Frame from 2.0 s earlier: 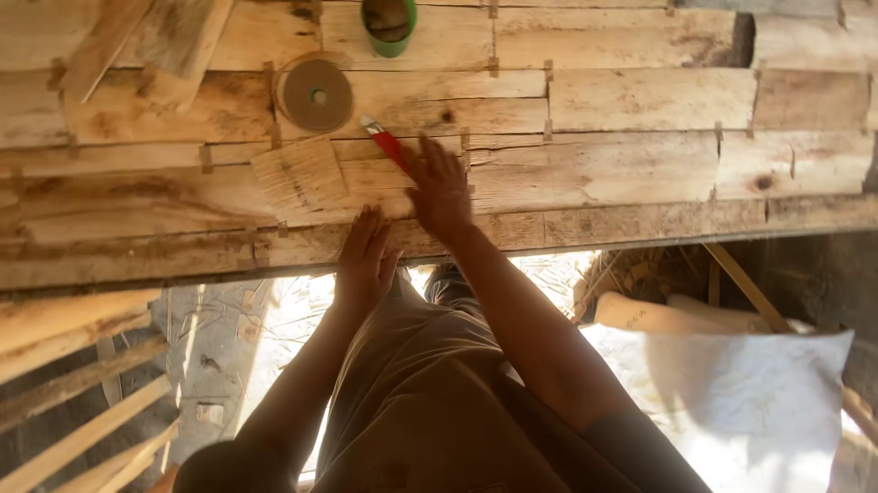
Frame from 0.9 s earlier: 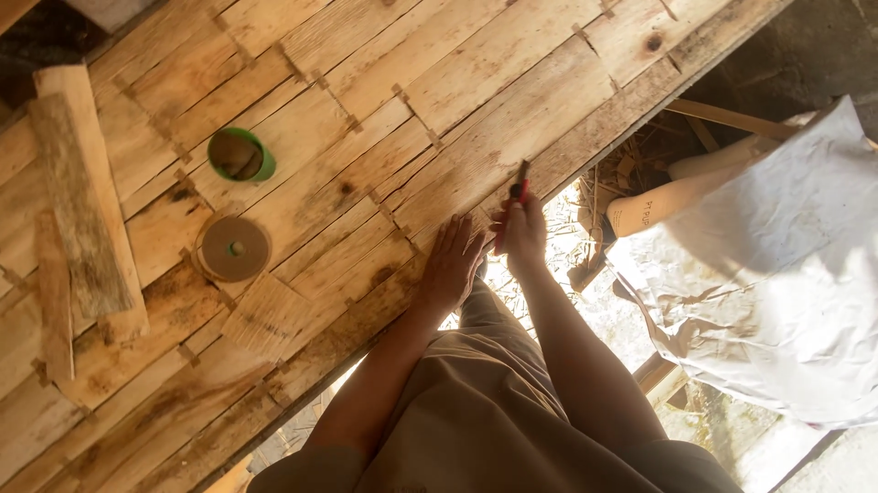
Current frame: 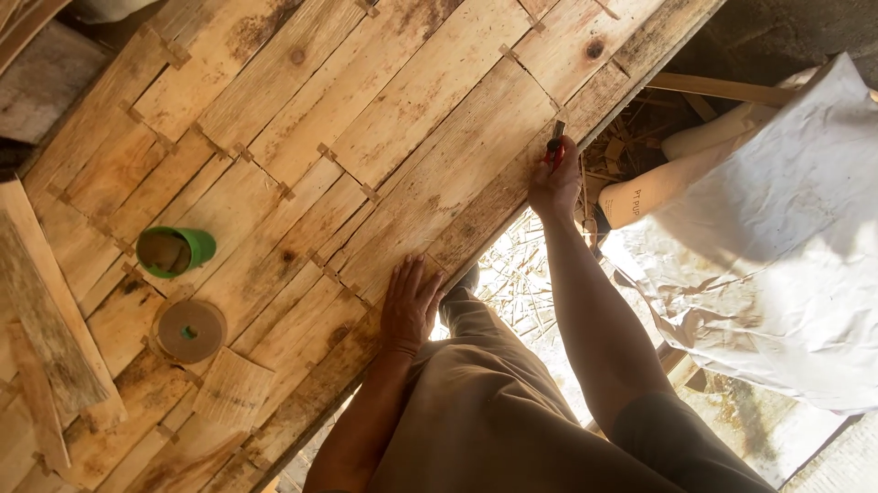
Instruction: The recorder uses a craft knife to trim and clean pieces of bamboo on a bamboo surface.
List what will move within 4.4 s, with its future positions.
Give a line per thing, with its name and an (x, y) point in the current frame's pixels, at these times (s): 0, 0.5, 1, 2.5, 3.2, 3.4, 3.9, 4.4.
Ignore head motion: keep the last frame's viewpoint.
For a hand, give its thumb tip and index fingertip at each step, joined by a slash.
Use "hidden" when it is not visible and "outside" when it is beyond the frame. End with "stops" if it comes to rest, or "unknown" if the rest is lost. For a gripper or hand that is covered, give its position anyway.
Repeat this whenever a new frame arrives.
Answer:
red craft knife: (556, 148) (543, 153) (536, 158) (548, 138) (553, 139) (551, 140) (548, 142) (542, 150)
left hand: (442, 292)/(440, 269) (442, 282)/(424, 253) (436, 230)/(441, 196) unknown
right hand: (548, 165)/(564, 136) (534, 171)/(555, 138) (524, 179)/(546, 148) (537, 160)/(562, 131) (549, 162)/(561, 135) (545, 163)/(560, 137) (541, 163)/(554, 140) (536, 169)/(556, 143)

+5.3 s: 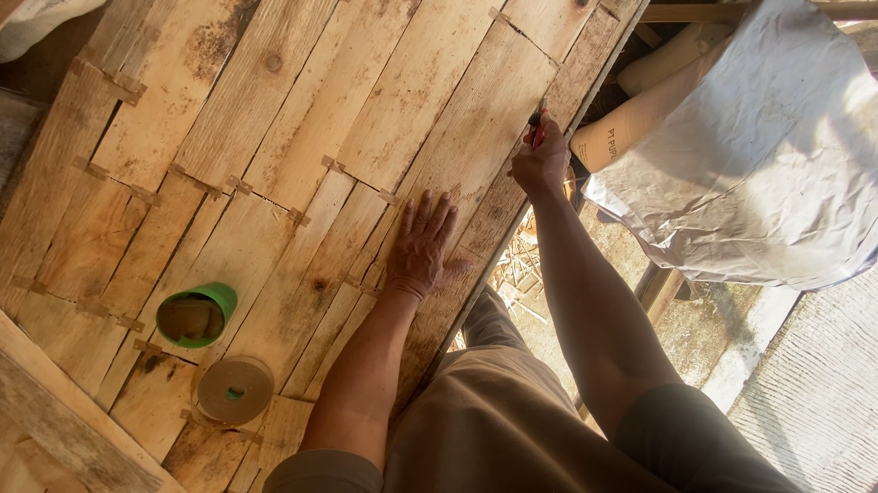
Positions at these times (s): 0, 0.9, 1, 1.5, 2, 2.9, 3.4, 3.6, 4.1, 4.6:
red craft knife: (536, 127) (524, 151) (523, 152) (513, 167) (504, 185) (491, 218) (481, 235) (480, 236) (473, 252) (469, 254)
left hand: (472, 263)/(453, 202) (474, 263)/(455, 202) (474, 263)/(455, 202) (475, 263)/(453, 202) (476, 266)/(454, 205) (474, 270)/(454, 208) (472, 264)/(453, 205) (469, 264)/(454, 204) (472, 267)/(452, 203) (441, 232)/(451, 208)
right hand: (526, 150)/(541, 115) (513, 174)/(525, 141) (512, 175)/(527, 139) (499, 187)/(515, 156) (497, 209)/(513, 172) (480, 239)/(490, 207) (471, 258)/(483, 226) (471, 258)/(483, 229) (467, 272)/(475, 240) (464, 277)/(469, 243)

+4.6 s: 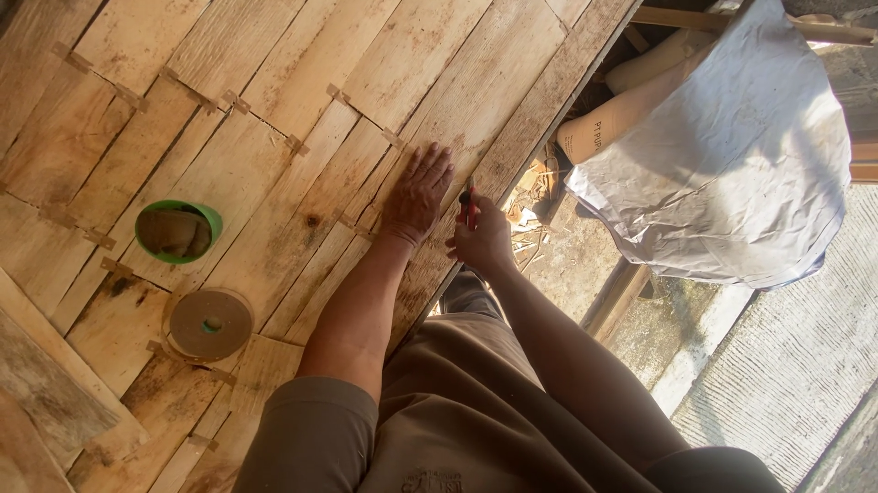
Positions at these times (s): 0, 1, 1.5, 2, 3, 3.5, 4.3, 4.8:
red craft knife: (468, 205) (438, 234) (430, 248) (426, 267) (508, 162) (499, 157) (497, 149) (510, 169)
left hand: (440, 184)/(452, 162) (444, 184)/(460, 168) (437, 181)/(466, 176) (429, 176)/(468, 169) (478, 210)/(448, 193) (495, 212)/(456, 202) stops
right hand: (461, 228)/(468, 196) (429, 255)/(440, 223) (421, 267)/(430, 241) (422, 289)/(425, 256) (518, 159)/(506, 155) (507, 147)/(495, 154) (513, 141)/(492, 144) (518, 168)/(508, 158)

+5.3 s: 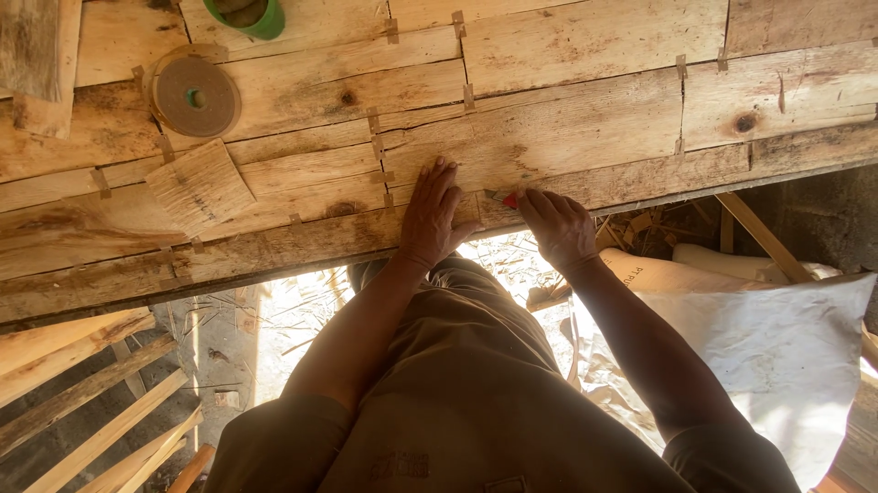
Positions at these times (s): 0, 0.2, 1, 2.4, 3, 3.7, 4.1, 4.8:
red craft knife: (517, 200) (523, 200) (520, 183) (513, 184) (512, 188) (509, 176) (501, 168) (521, 143)
left hand: (482, 227)/(458, 191) (476, 216)/(459, 183) (477, 218)/(457, 199) (480, 221)/(458, 200) (479, 223)/(459, 200) (480, 226)/(458, 204) (480, 225)/(459, 192) (461, 194)/(458, 197)
right hand: (521, 203)/(520, 195) (533, 198)/(524, 195) (538, 177)/(519, 175) (530, 182)/(513, 177) (526, 189)/(514, 179) (518, 176)/(509, 174) (524, 161)/(505, 169) (544, 159)/(531, 145)

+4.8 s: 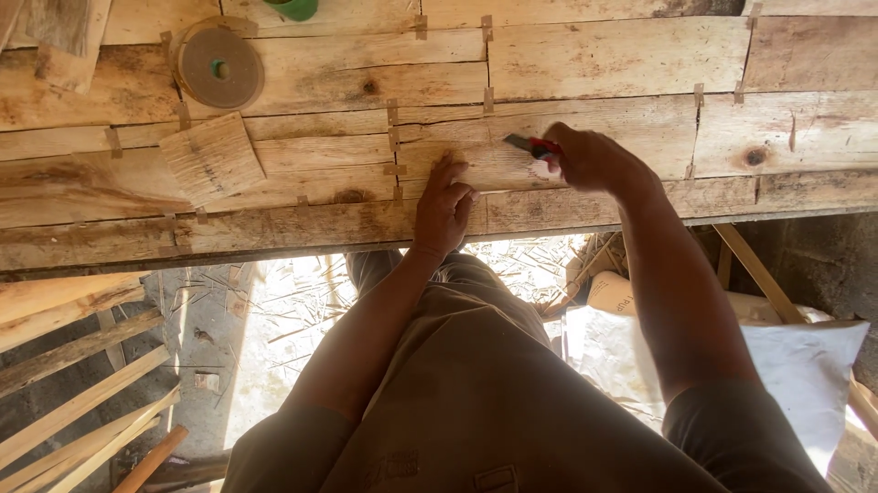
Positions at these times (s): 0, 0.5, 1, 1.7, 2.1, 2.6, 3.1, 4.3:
red craft knife: (538, 147) (575, 186) (604, 191) (585, 187) (570, 180) (571, 179) (569, 171) (661, 203)
left hand: (474, 192)/(471, 194) (469, 171)/(472, 176) (491, 258)/(487, 230) (516, 228)/(526, 192) (517, 238)/(525, 199) (516, 237)/(523, 198) (516, 235)/(522, 196) (523, 211)/(513, 182)
right hand: (560, 164)/(548, 149) (554, 202)/(579, 191) (574, 200)/(589, 195) (608, 190)/(582, 181) (584, 178)/(558, 176) (582, 187)/(564, 172) (574, 179)/(564, 169) (654, 212)/(663, 200)

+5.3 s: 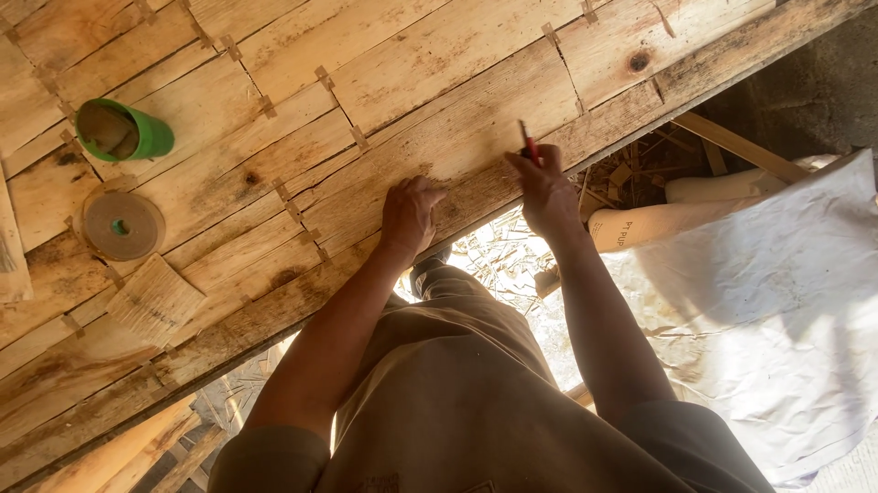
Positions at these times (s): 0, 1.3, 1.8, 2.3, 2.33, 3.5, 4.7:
red craft knife: (530, 148) (511, 148) (512, 152) (517, 146) (516, 145) (549, 144) (649, 183)
thin bamboo sliver: hidden hidden hidden hidden hidden (512, 129) (667, 177)
left hand: (434, 208)/(443, 199) (470, 184)/(463, 162) (468, 187)/(460, 169) (464, 168)/(458, 163) (465, 172)/(459, 164) (466, 149)/(459, 158) (441, 216)/(434, 176)
right hand: (524, 174)/(509, 155) (495, 194)/(494, 166) (495, 194)/(496, 166) (492, 192)/(496, 153) (492, 192)/(496, 151) (492, 199)/(529, 131) (642, 177)/(625, 184)

